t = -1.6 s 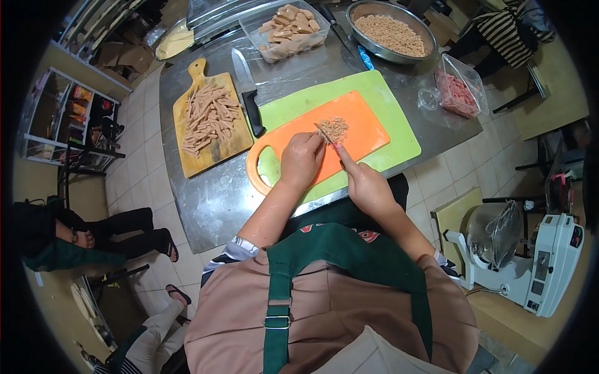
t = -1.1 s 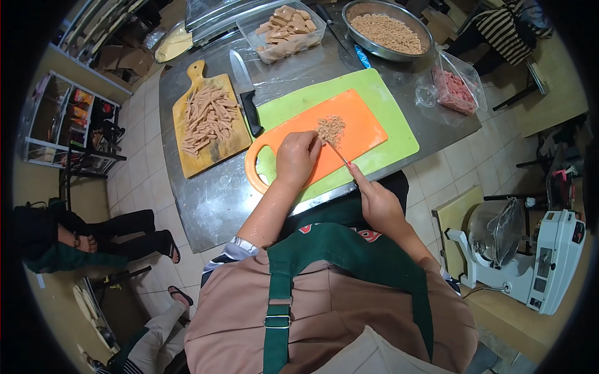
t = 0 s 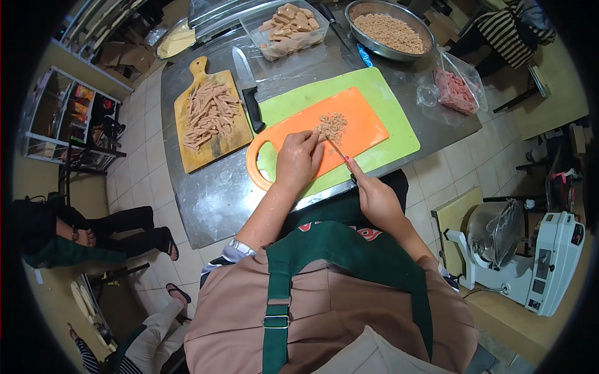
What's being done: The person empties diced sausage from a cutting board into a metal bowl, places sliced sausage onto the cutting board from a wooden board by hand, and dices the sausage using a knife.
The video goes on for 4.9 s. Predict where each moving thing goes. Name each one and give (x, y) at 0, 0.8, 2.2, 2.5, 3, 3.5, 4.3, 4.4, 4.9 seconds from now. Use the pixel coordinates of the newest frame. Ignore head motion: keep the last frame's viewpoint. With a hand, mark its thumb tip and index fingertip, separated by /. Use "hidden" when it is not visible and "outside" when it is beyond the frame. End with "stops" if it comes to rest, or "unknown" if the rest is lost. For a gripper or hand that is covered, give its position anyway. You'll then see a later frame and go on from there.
small red-handled knife: (346, 160) (351, 158) (332, 150) (345, 165) (326, 147) (339, 159) (340, 163) (334, 159) (340, 172)
left hand: (322, 147)/(316, 135) (321, 145)/(315, 141) (315, 146)/(313, 143) (315, 146)/(311, 146) (315, 146)/(311, 145) (314, 147)/(308, 147) (309, 152)/(305, 151) stops
right hand: (360, 186)/(351, 159) (365, 183)/(355, 156) (348, 179)/(333, 149) (364, 194)/(351, 167) (343, 176)/(329, 145) (357, 190)/(343, 159) (358, 193)/(346, 163) (353, 189)/(338, 158) (360, 202)/(345, 173)

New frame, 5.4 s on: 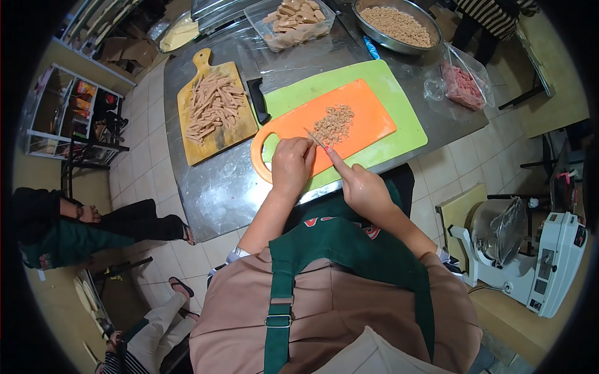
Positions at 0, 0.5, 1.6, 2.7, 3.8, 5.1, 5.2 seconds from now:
small red-handled knife: (328, 149) (339, 156) (327, 152) (329, 159) (338, 169) (335, 174) (339, 175)
left hand: (314, 146)/(309, 145) (313, 149)/(309, 146) (310, 151)/(307, 151) (310, 152)/(307, 150) (303, 156)/(297, 158) stops
right hand: (347, 180)/(331, 150) (360, 188)/(344, 157) (346, 184)/(331, 152) (350, 189)/(332, 161) (361, 195)/(343, 170) stops

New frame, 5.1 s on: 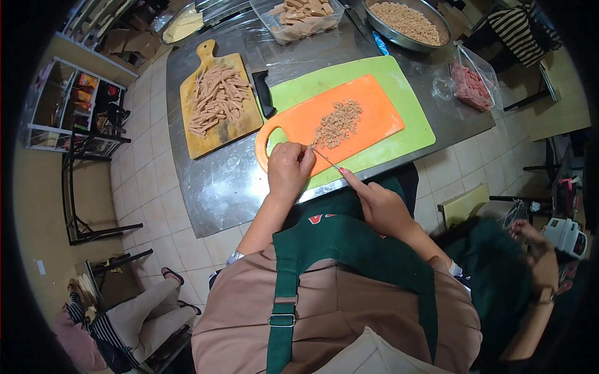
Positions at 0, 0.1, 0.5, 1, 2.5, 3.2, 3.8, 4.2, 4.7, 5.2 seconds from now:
orange cutting board: (331, 124) (331, 124) (331, 124) (331, 124) (325, 129) (322, 89) (343, 24) (373, 1) outside (350, 4)
small red-handled knife: (342, 171) (346, 172) (363, 154) (367, 149) (420, 90) stops
pile of diced sausage: (338, 123) (338, 123) (338, 123) (338, 123) (340, 123) (335, 80) (365, 11) outside hidden hidden
left hand: (308, 151)/(302, 155) (309, 150)/(304, 153) (304, 139)/(309, 122) (349, 158)/(348, 130) (253, 148)/(254, 144) (252, 144)/(248, 113) (295, 54)/(291, 27) (342, 18)/outside (332, 11)/outside (310, 16)/outside
right hand: (364, 198)/(345, 172) (367, 198)/(350, 172) (380, 181)/(368, 154) (387, 176)/(380, 143) (389, 109)/(387, 94) (402, 77)/(401, 60) (406, 18)/(403, 2) (358, 3)/outside (399, 3)/outside (388, 4)/outside

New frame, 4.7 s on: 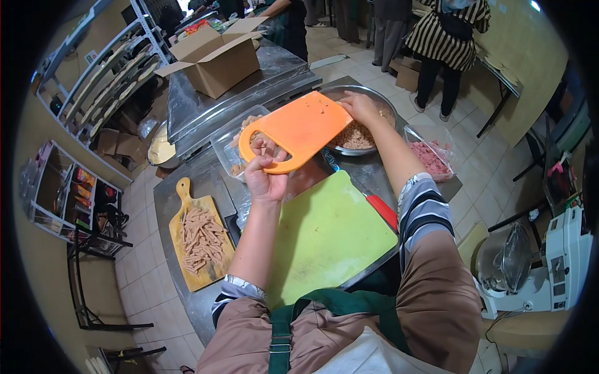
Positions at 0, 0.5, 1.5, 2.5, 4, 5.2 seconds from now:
orange cutting board: (297, 130) (286, 142) (307, 247) (315, 238) stops
small red-handled knife: (371, 199) (371, 199) (371, 199) (374, 198) (374, 216) (374, 229)
handful of sausage strips: hidden hidden hidden hidden (259, 228) (322, 232)
left hand: (269, 162)/(260, 137) (250, 177)/(243, 154) (253, 287)/(253, 269) (203, 250)/(189, 237) (252, 223)/(256, 215) (321, 243)/(320, 228)
right hand: (340, 105)/(337, 101) (328, 114)/(322, 107) (380, 204)/(376, 184) (381, 215)/(380, 194) (379, 234)/(379, 213) (380, 245)/(376, 228)

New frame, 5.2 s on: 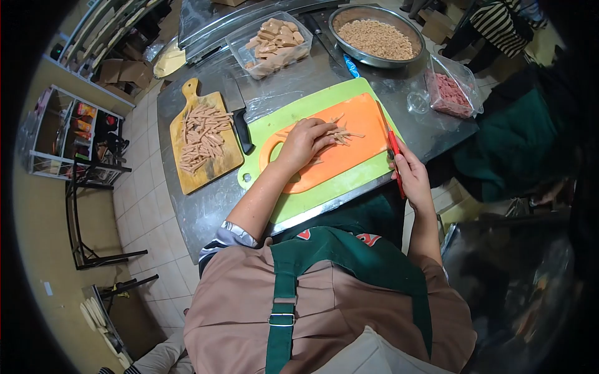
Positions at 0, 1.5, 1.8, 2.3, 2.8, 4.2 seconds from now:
handful of sausage strips: (335, 136) (325, 145) (322, 140) stops
left hand: (334, 142)/(334, 127) (354, 127)/(352, 121) (346, 102)/(347, 100) (198, 104)/(201, 98) (230, 118)/(219, 107) (349, 123)/(347, 121)

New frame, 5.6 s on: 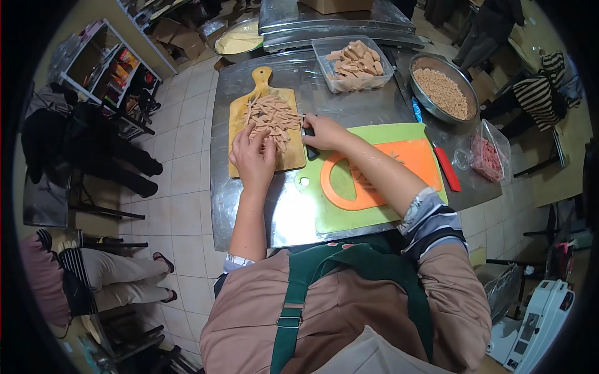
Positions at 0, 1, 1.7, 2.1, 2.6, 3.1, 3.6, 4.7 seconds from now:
large black-handled knife: (306, 118) (417, 147) (425, 202) (421, 197) (416, 197) (415, 195) (412, 194) (407, 186)
left hand: (271, 142)/(267, 134) (364, 172)/(367, 148) (399, 175)/(399, 161) (400, 169)/(398, 165) (398, 171)/(398, 167) (398, 169)/(397, 165) (397, 170)/(397, 166) (394, 172)/(394, 168)
right hand: (303, 138)/(305, 125) (431, 165)/(421, 147) (428, 232)/(430, 209) (421, 226)/(425, 202) (419, 238)/(417, 204) (417, 232)/(418, 200) (416, 232)/(415, 201) (410, 222)/(410, 192)

